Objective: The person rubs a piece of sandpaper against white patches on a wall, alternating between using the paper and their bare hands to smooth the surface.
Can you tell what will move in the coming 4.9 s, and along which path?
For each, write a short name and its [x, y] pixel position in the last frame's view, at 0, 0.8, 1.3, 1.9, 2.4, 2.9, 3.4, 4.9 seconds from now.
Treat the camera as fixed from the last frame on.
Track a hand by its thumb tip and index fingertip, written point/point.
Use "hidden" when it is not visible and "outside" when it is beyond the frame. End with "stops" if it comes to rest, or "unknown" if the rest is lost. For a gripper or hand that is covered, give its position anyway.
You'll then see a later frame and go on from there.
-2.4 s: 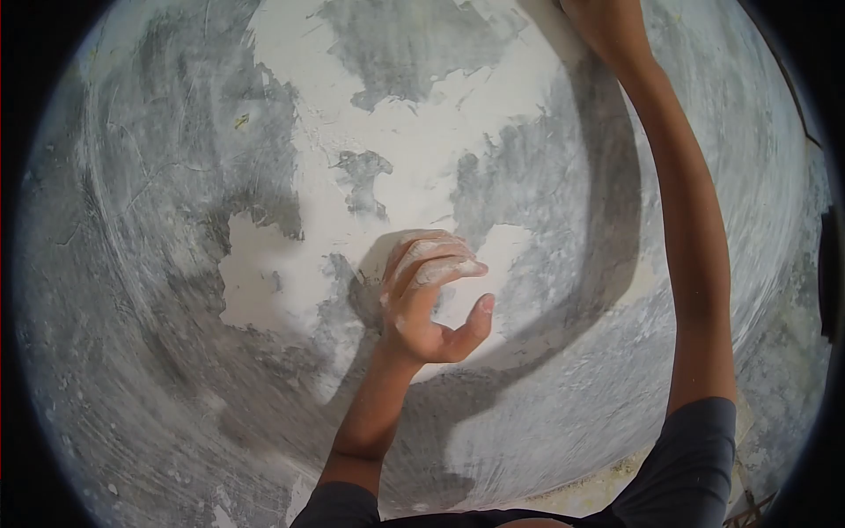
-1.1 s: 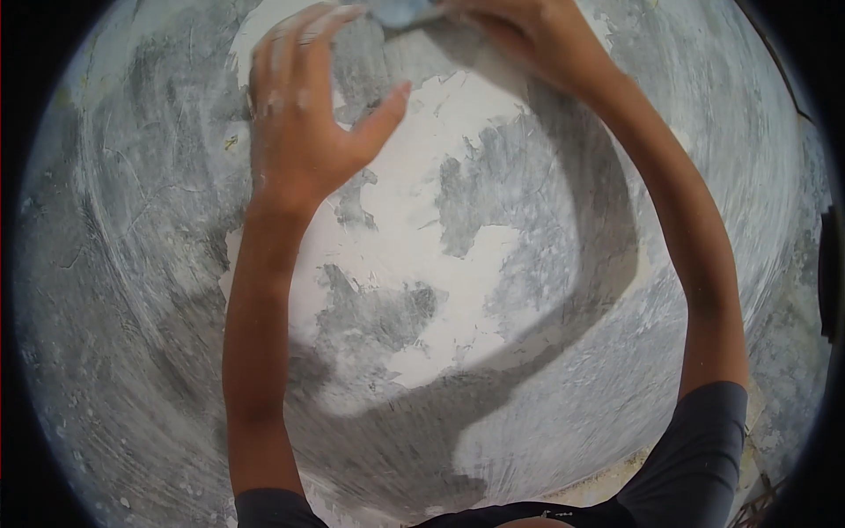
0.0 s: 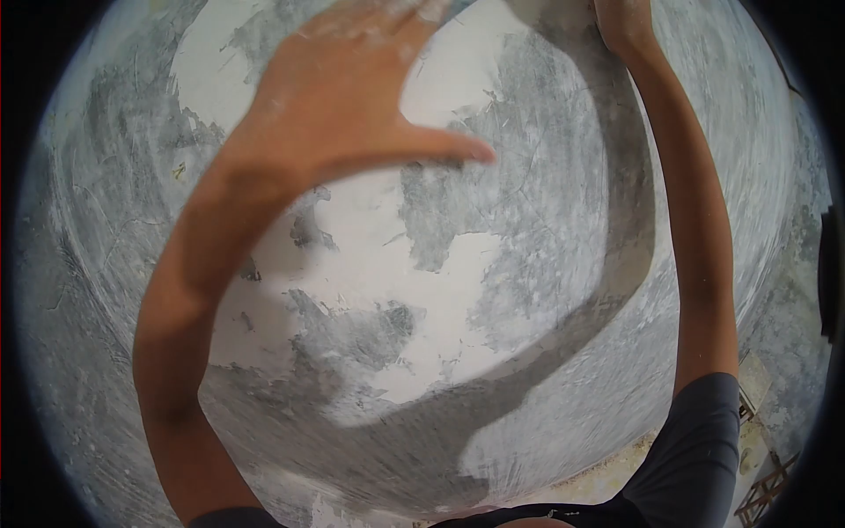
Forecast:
gray-blue sandpaper sheet: [449, 7] hidden hidden hidden outside outside outside hidden
left hand: [476, 131]/outside [422, 52]/outside [424, 88]/outside [452, 96]/outside [443, 103]/outside [446, 60]/outside [426, 89]/outside outside

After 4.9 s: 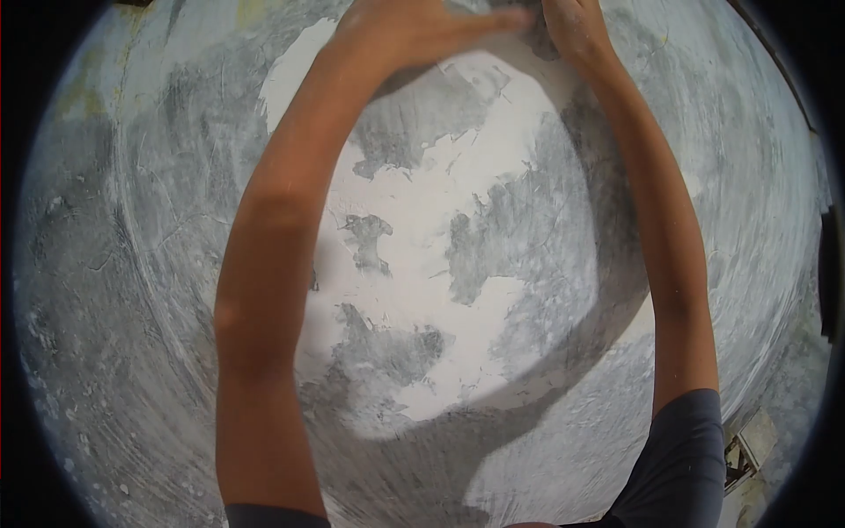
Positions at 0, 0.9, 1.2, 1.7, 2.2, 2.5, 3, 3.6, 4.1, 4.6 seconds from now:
gray-blue sandpaper sheet: hidden hidden hidden hidden [441, 1] hidden hidden hidden [448, 33] [438, 49]
left hand: [524, 35]/outside [532, 42]/outside [534, 38]/outside [509, 53]/outside [524, 100]/outside [530, 7]/outside [496, 48]/outside [519, 63]/outside [520, 114]/outside [454, 123]/[340, 27]

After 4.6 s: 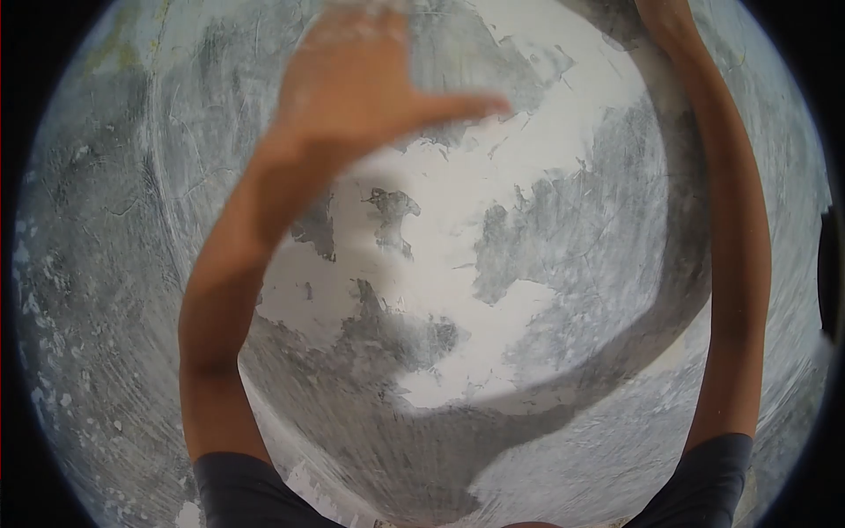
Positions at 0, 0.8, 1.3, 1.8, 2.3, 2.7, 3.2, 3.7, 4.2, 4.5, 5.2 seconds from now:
gray-blue sandpaper sheet: [492, 16] [471, 43] [432, 34] [390, 28] [346, 38] [341, 41] [335, 46] [330, 50] [316, 102] [305, 71] [291, 62]
left hand: [504, 103]/outside [507, 161]/outside [465, 111]/outside [464, 154]/[365, 4] [446, 156]/[359, 13] [446, 113]/[335, 12] [471, 91]/[340, 15] [434, 134]/[343, 40] [439, 208]/[329, 78] [432, 139]/[324, 61] [424, 120]/[320, 24]

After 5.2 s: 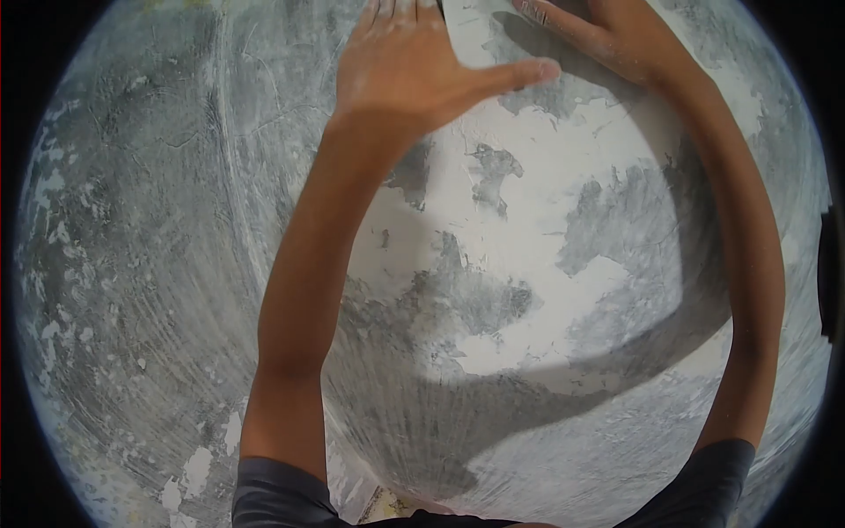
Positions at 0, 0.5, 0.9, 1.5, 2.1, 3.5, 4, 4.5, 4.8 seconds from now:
gray-blue sandpaper sheet: [420, 7] [444, 19] [472, 21] [461, 20] [450, 18] [462, 71] [472, 62] [462, 94] [441, 41]
left hand: [548, 89]/outside [555, 88]/outside [599, 111]/outside [573, 58]/[440, 23] [550, 81]/outside [557, 226]/[474, 63] [577, 170]/[461, 41] [570, 210]/[463, 60] [585, 140]/[446, 27]
right hand: [535, 3]/outside outside outside outside outside outside outside outside outside

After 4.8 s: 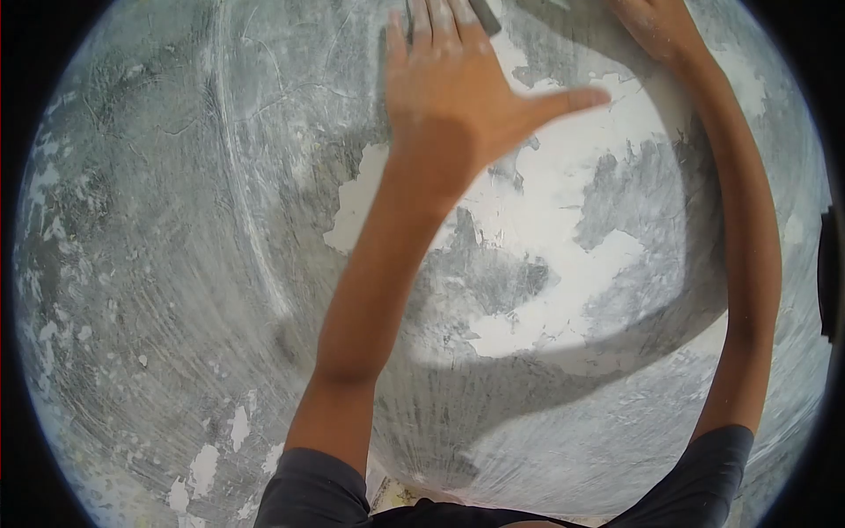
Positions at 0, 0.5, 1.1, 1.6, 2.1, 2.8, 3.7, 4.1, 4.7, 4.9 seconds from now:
gray-blue sandpaper sheet: [457, 13] [473, 3] outside [453, 14] [469, 58] [488, 125] [488, 106] [487, 112] [478, 75] [488, 151]

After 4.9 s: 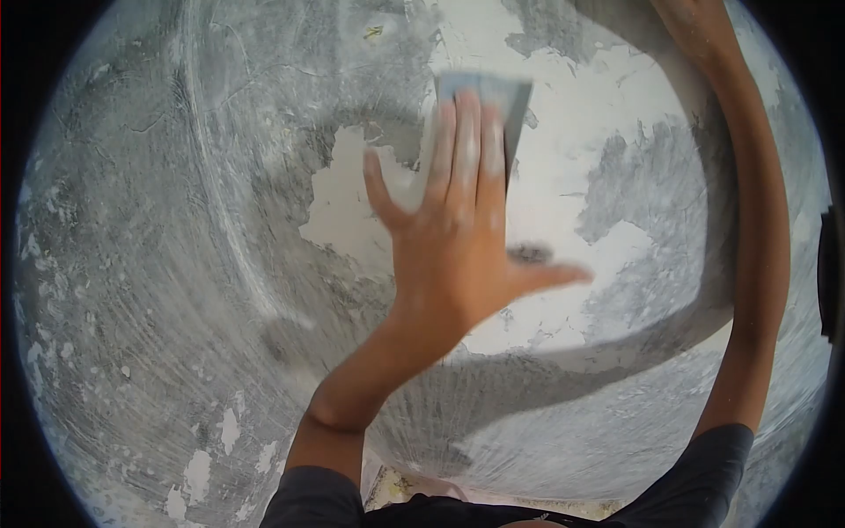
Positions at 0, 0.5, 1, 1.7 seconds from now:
gray-blue sandpaper sheet: [478, 129] [510, 145] [512, 112] [507, 147]
left hand: [575, 251]/[490, 90] [555, 284]/[508, 115] [565, 249]/[495, 65] [554, 284]/[486, 101]

